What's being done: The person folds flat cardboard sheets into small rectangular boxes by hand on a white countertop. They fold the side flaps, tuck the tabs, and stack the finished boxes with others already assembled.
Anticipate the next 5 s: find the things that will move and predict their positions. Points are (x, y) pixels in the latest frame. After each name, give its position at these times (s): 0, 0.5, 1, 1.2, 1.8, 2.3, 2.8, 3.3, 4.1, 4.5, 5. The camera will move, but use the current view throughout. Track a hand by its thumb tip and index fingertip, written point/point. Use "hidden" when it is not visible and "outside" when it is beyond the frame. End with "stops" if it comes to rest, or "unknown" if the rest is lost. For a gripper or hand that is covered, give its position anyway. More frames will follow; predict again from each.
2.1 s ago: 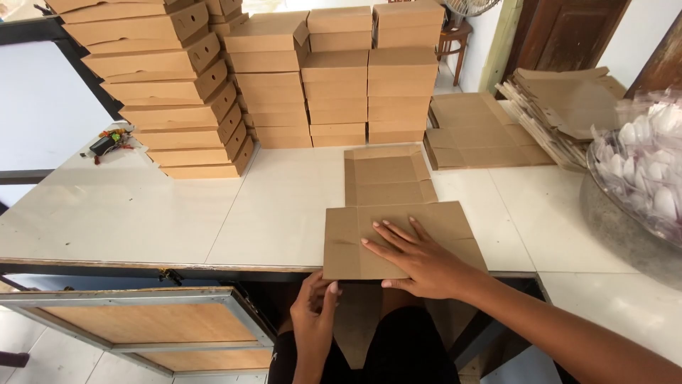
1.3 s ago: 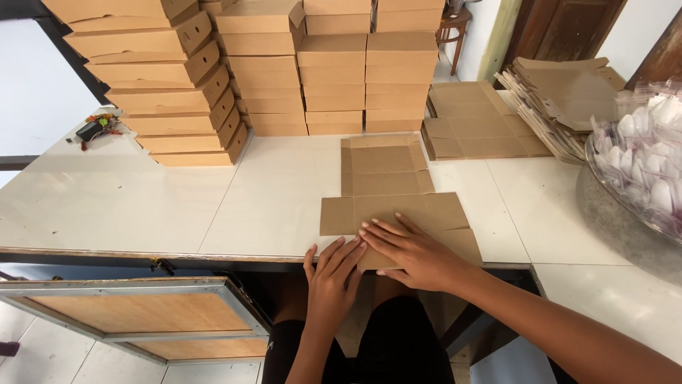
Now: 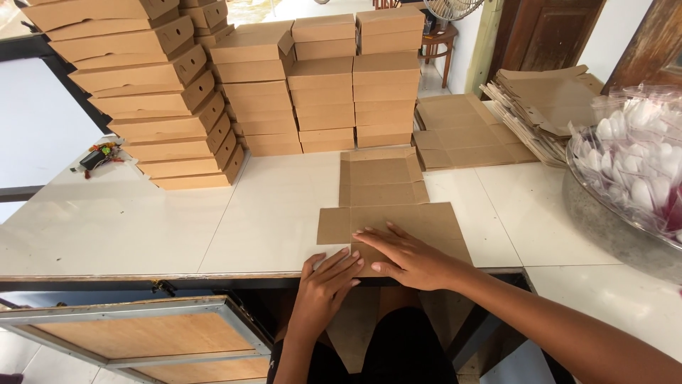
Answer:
left hand: (356, 279)/(363, 262) (358, 275)/(358, 275) (357, 274)/(361, 244) (359, 276)/(361, 252) (332, 259)/(311, 234) (334, 258)/(318, 223) (360, 252)/(349, 222) (352, 239)/(358, 219) (352, 248)/(357, 230) (354, 224)/(345, 209) (343, 227)/(337, 208)
right hand: (374, 265)/(356, 235) (373, 278)/(356, 242) (369, 285)/(357, 229) (369, 286)/(355, 234) (371, 266)/(357, 237) (373, 264)/(359, 240) (365, 292)/(356, 262) (366, 282)/(354, 258) (364, 285)/(352, 254) stops

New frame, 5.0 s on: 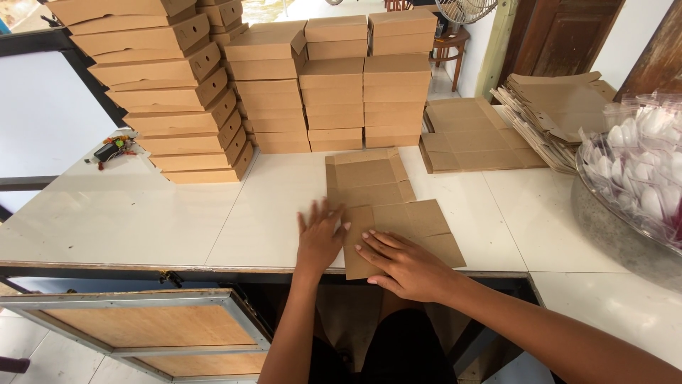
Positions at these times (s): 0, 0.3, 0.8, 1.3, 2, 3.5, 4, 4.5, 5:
left hand: (350, 224)/(344, 206) (345, 214)/(333, 196) (356, 219)/(346, 184) (372, 208)/(364, 190) (376, 210)/(376, 187) (334, 178)/(345, 171) (337, 181)/(334, 167) (335, 188)/(320, 167) (328, 179)/(322, 164)
right hand: (369, 280)/(355, 248) (368, 280)/(354, 247) (368, 281)/(355, 249) (369, 276)/(355, 249) (367, 288)/(356, 250) (378, 278)/(351, 257) (378, 278)/(354, 259) (380, 281)/(353, 263) (379, 282)/(353, 266)

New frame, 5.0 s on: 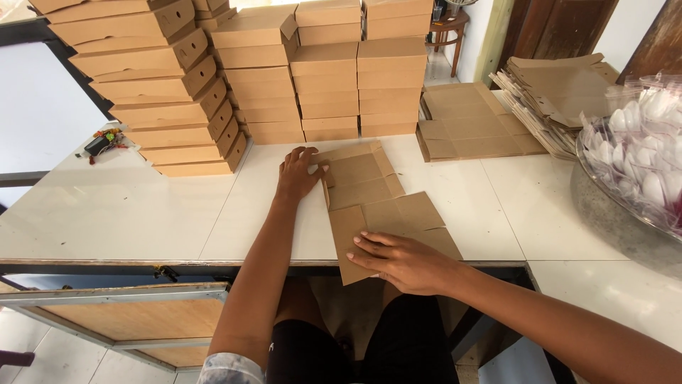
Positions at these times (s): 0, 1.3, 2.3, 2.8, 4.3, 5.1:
brown die-cut cardboard box blank: (369, 209) (369, 208) (369, 210) (369, 211) (371, 209) (392, 229)
left hand: (324, 169)/(318, 153) (334, 169)/(316, 146) (328, 165)/(328, 161) (331, 159)/(324, 154) (319, 152)/(312, 139) (349, 157)/(350, 155)
right hand: (375, 273)/(349, 257) (371, 275)/(347, 259) (373, 275)/(346, 261) (368, 283)/(343, 258) (418, 199)/(414, 198) (421, 197)/(418, 178)

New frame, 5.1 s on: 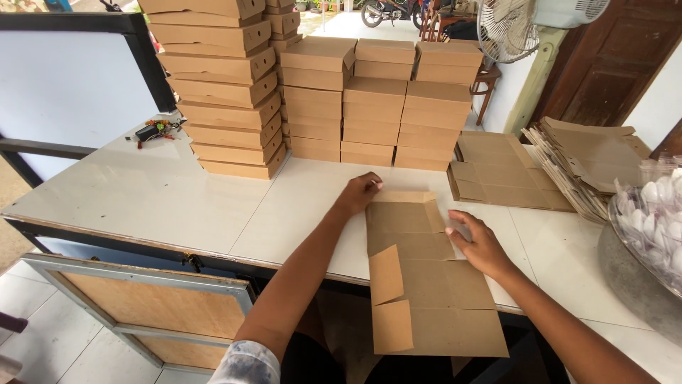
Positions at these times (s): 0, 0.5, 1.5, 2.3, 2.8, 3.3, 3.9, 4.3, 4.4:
brown die-cut cardboard box blank: (413, 259) (420, 272) (428, 284) (425, 296) (421, 301) (435, 279) (432, 289) (431, 295) (431, 294)
left hand: (381, 183)/(382, 181) (401, 190)/(397, 193) (411, 207)/(409, 208) (422, 217)/(422, 215) (424, 224)/(428, 219) (415, 202)/(411, 199) (423, 210)/(419, 207) (423, 214)/(428, 209) (419, 209)/(428, 206)
right hand: (449, 232)/(448, 214) (449, 238)/(455, 205) (453, 245)/(434, 217) (456, 222)/(454, 224) (457, 225)/(453, 225) (475, 210)/(459, 210) (452, 228)/(457, 234) stops

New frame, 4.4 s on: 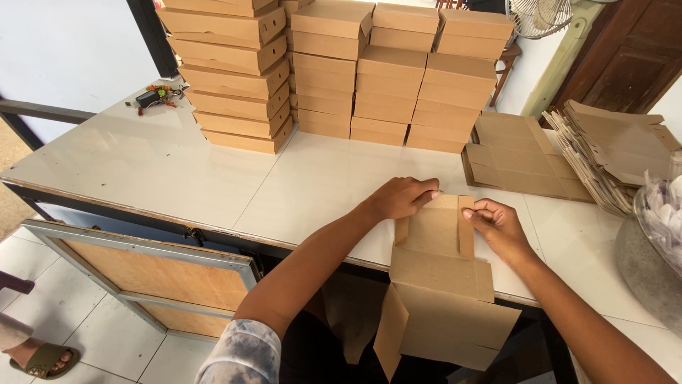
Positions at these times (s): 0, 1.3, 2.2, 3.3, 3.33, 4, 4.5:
brown die-cut cardboard box blank: (437, 282) (436, 253) (440, 244) (434, 239) stops
left hand: (430, 194)/(440, 191) (410, 170)/(409, 171) (428, 187)/(436, 167) (429, 207)/(432, 195) (429, 206)/(432, 194) (424, 199)/(426, 188) (422, 198)/(425, 185)
right hand: (464, 213)/(469, 218) (460, 231)/(454, 225) (427, 232)/(424, 209) (430, 240)/(420, 216) (431, 240)/(421, 216) (433, 242)/(425, 220) (428, 243)/(419, 221)

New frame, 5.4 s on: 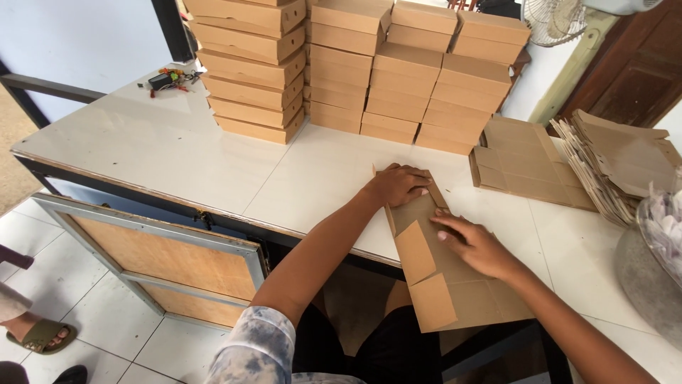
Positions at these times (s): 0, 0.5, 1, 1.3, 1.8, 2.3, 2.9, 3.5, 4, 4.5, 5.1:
brown die-cut cardboard box blank: (434, 240) (437, 242) (435, 238) (430, 238) (426, 236) (426, 236) (423, 234) (429, 235) (441, 213) (454, 221) (456, 223)
left hand: (427, 192)/(431, 184) (428, 191)/(432, 184) (423, 188)/(428, 182) (420, 187)/(427, 182) (419, 186)/(425, 181) (418, 185)/(426, 178) (427, 192)/(430, 188) (427, 188)/(432, 183) (399, 220)/(409, 187) (436, 315)/(427, 240) (423, 291)/(435, 256)
right hand: (439, 232)/(430, 219) (486, 217)/(492, 227) (475, 221)/(486, 227) (484, 214)/(485, 224) (448, 242)/(453, 225) (427, 239)/(431, 210) (427, 235)/(434, 210) (432, 239)/(438, 214) (470, 198)/(460, 191) (500, 315)/(498, 234) (496, 274)/(487, 244)

